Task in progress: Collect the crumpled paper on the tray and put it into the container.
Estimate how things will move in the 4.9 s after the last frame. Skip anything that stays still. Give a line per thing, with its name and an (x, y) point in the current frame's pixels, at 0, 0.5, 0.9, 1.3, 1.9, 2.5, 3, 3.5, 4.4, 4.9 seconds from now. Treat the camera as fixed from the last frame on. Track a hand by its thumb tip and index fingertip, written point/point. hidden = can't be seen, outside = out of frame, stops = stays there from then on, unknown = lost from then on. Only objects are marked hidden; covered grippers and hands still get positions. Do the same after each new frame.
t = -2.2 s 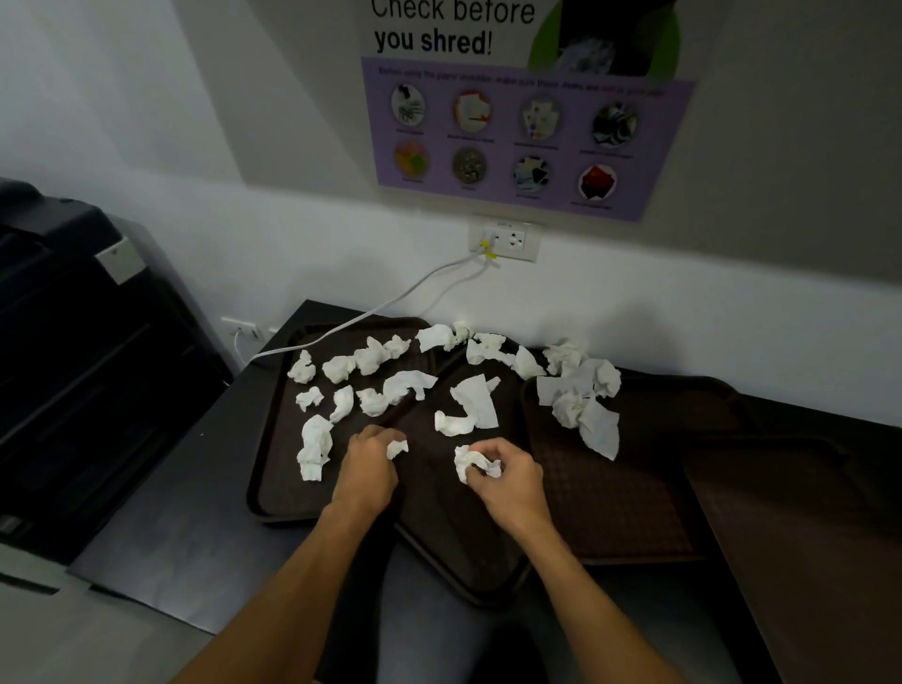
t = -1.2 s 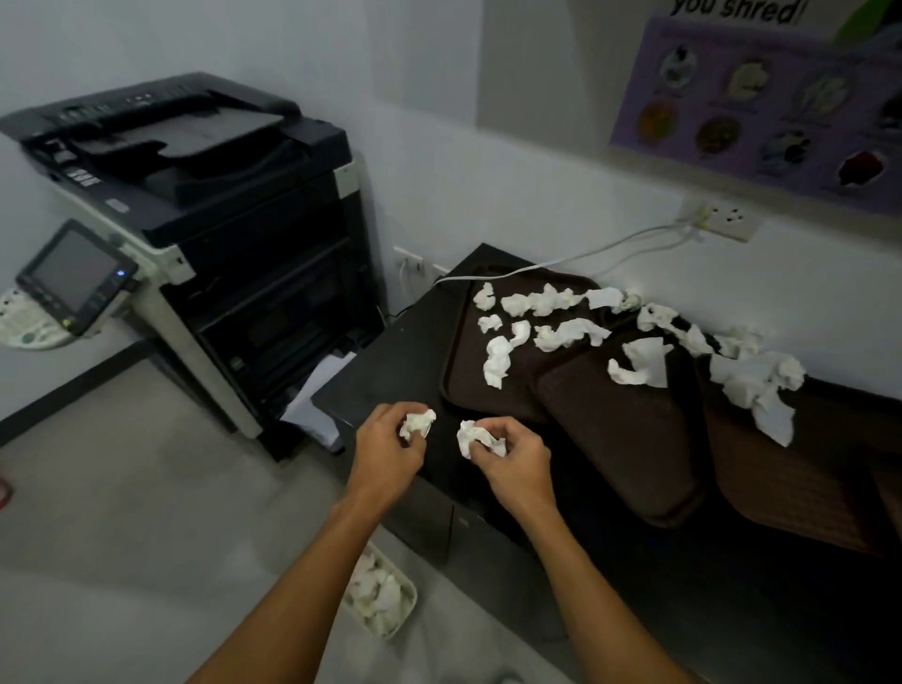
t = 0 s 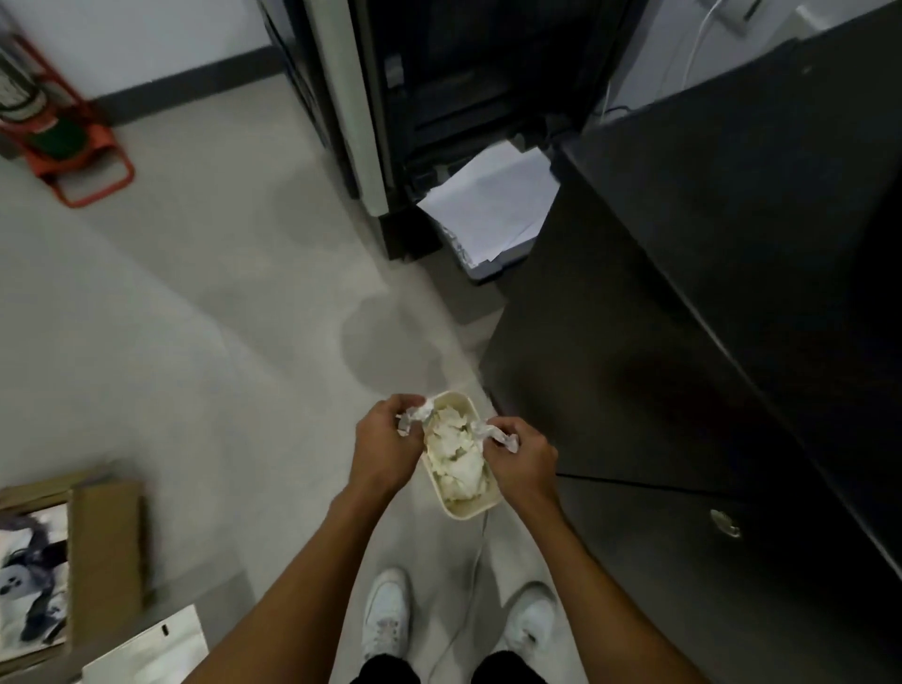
small crumpled white paper: (414, 416) (407, 428) (440, 432) hidden hidden hidden hidden hidden hidden hidden
crumpled white paper wad: (499, 436) (479, 452) hidden hidden hidden hidden hidden hidden hidden hidden
left hand: (425, 417)/(423, 402) (408, 432)/(414, 419) (446, 436)/(443, 420) (436, 471)/(435, 455) (513, 408)/(530, 388) unknown
right hand: (489, 445)/(487, 432) (477, 468)/(481, 438) (482, 475)/(481, 452) (492, 480)/(495, 451) (599, 449)/(607, 370) unknown

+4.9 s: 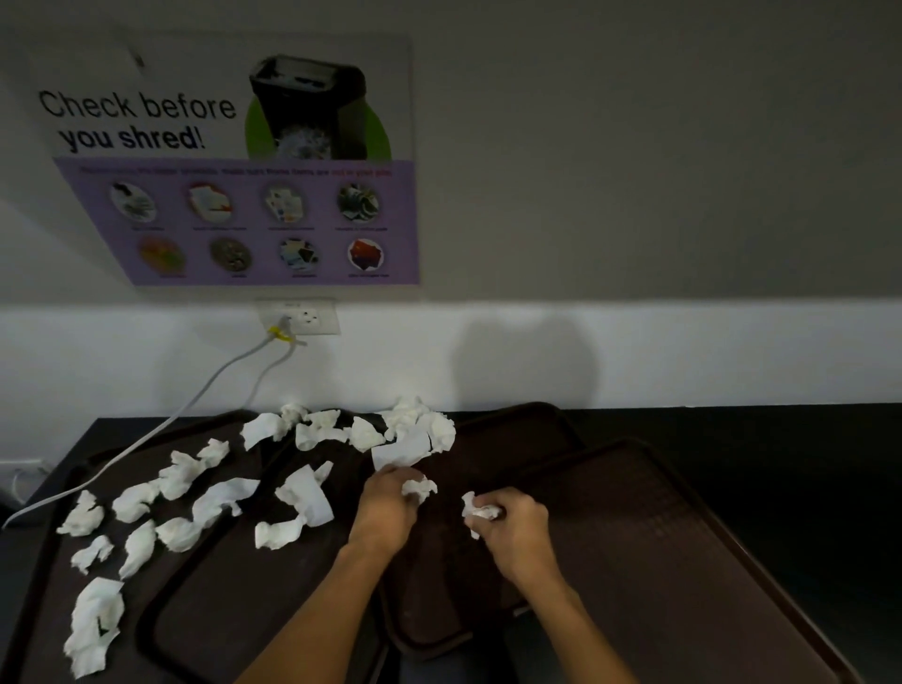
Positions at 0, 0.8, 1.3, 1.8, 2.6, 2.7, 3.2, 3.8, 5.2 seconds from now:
crumpled white paper ball: (420, 488) (233, 596) outside outside outside outside outside hidden hidden
creased white paper piece: (478, 512) (340, 552) outside outside outside outside outside hidden hidden
left hand: (408, 496)/(419, 487) (212, 631)/(212, 606) outside outside outside outside outside outside outside
right hand: (471, 521)/(476, 508) (289, 610)/(292, 594) outside outside outside outside outside outside outside

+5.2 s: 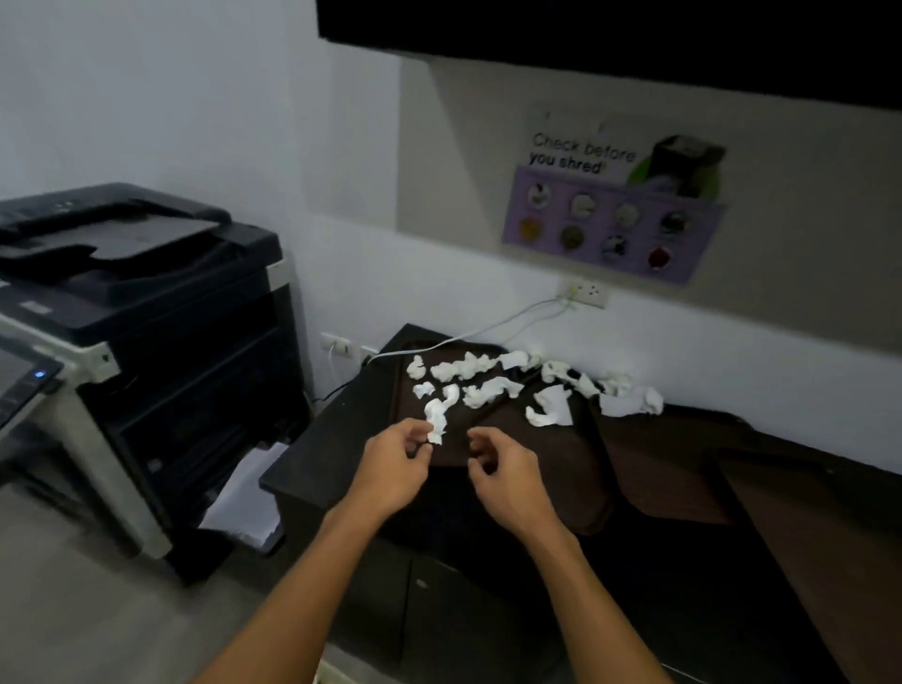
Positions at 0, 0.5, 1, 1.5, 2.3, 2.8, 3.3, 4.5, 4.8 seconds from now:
large partly crumpled white paper: (630, 403) (630, 403) (630, 403) (633, 403) (643, 418) (652, 423) (623, 415) (630, 422) (634, 428)
left hand: (428, 447)/(434, 426) (606, 393)/(611, 377) (655, 388)/(654, 374) (635, 381)/(635, 370) (635, 392)/(636, 383) (634, 405)/(637, 396) (613, 398)/(619, 388) (564, 420)/(551, 408) (553, 430)/(555, 425)
right hand: (471, 463)/(468, 433) (649, 418)/(648, 393) (689, 411)/(686, 391) (675, 403)/(662, 389) (684, 420)/(677, 407) (699, 424)/(677, 412) (643, 429)/(641, 409) (635, 417)/(634, 408) (638, 424)/(638, 418)

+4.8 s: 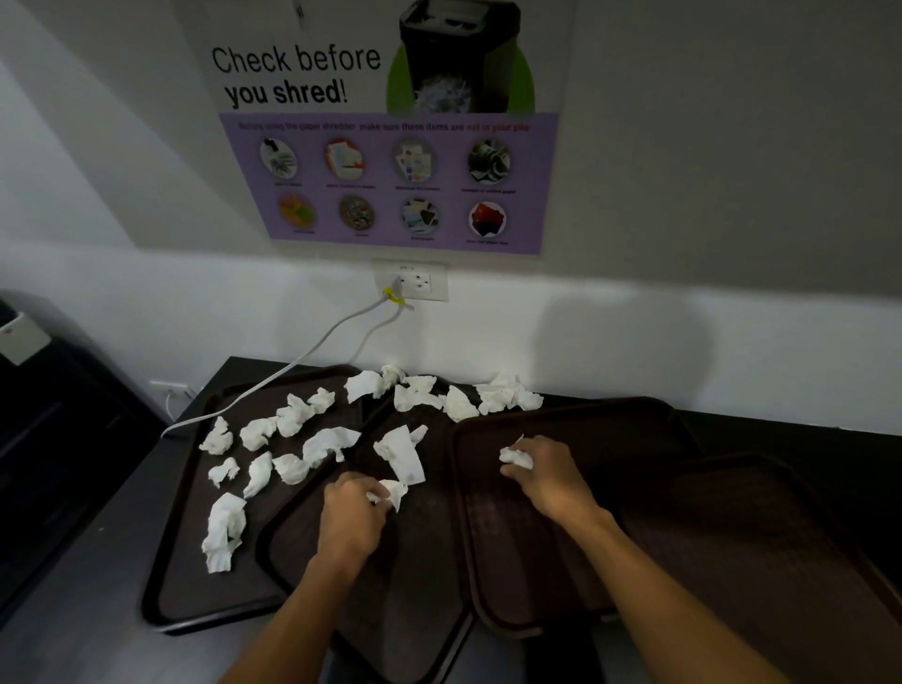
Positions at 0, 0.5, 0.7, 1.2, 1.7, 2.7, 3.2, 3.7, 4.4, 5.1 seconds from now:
large partly crumpled white paper: (516, 457) (495, 464) (459, 472) (280, 592) outside outside outside hidden hidden hidden
curled white paper strip: (390, 494) (393, 504) (368, 513) (212, 626) outside outside outside outside hidden hidden
left hand: (389, 506)/(389, 499) (375, 505)/(375, 485) (347, 521)/(351, 502) (178, 648)/(182, 618) outside outside outside outside outside outside
right hand: (505, 469)/(508, 454) (490, 493)/(497, 463) (448, 489)/(457, 465) (263, 616)/(270, 589) outside outside outside outside outside outside

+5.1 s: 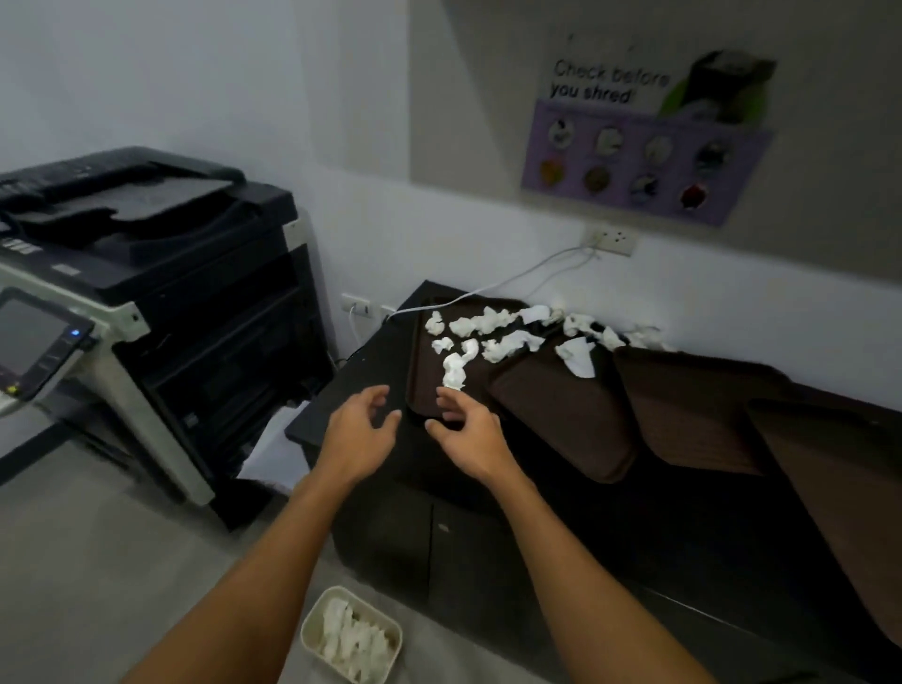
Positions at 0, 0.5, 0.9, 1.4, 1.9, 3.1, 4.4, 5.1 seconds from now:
flat wrinkled white paper: (576, 355) (576, 355) (576, 355) (576, 355) (587, 360) (578, 321) (537, 330) (349, 416)
pointed crumpled white paper: (610, 338) (610, 338) (610, 338) (610, 338) (610, 338) (600, 337) (575, 329) (389, 416)
left hand: (398, 413)/(387, 386) (594, 365)/(580, 339) (639, 329)/(627, 310) (599, 337)/(590, 321) (586, 357)/(593, 352) (581, 323)/(580, 309) (542, 330)/(537, 317) (348, 418)/(346, 402)
right hand: (427, 424)/(438, 389) (622, 381)/(634, 354) (682, 348)/(689, 327) (656, 348)/(657, 329) (660, 354)/(661, 335) (604, 342)/(608, 341) (577, 330)/(579, 317) (394, 420)/(391, 406)

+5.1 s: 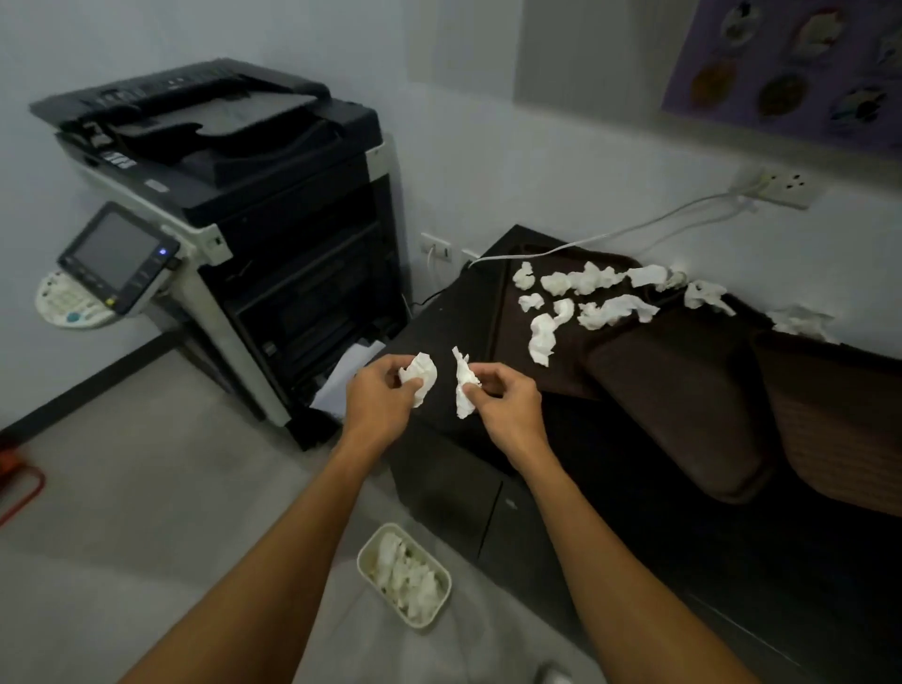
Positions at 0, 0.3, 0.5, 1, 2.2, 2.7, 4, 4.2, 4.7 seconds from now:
flat wrinkled white paper: (419, 377) (354, 431) (337, 466) (343, 533) hidden hidden hidden hidden hidden
pointed crumpled white paper: (464, 384) (392, 430) (370, 462) (385, 523) hidden hidden hidden hidden hidden
left hand: (417, 380)/(416, 361) (352, 434)/(350, 417) (336, 470)/(332, 453) (342, 539)/(338, 527) (398, 584)/(390, 575) (378, 559)/(380, 552) (710, 347)/(711, 335) (779, 326)/(779, 314) (794, 317)/(798, 313)
right hand: (469, 389)/(467, 372) (397, 433)/(393, 417) (376, 466)/(371, 451) (393, 526)/(387, 517) (433, 554)/(425, 543) (417, 545)/(408, 534) (781, 364)/(771, 343) (849, 349)/(842, 327) (866, 341)/(862, 320)

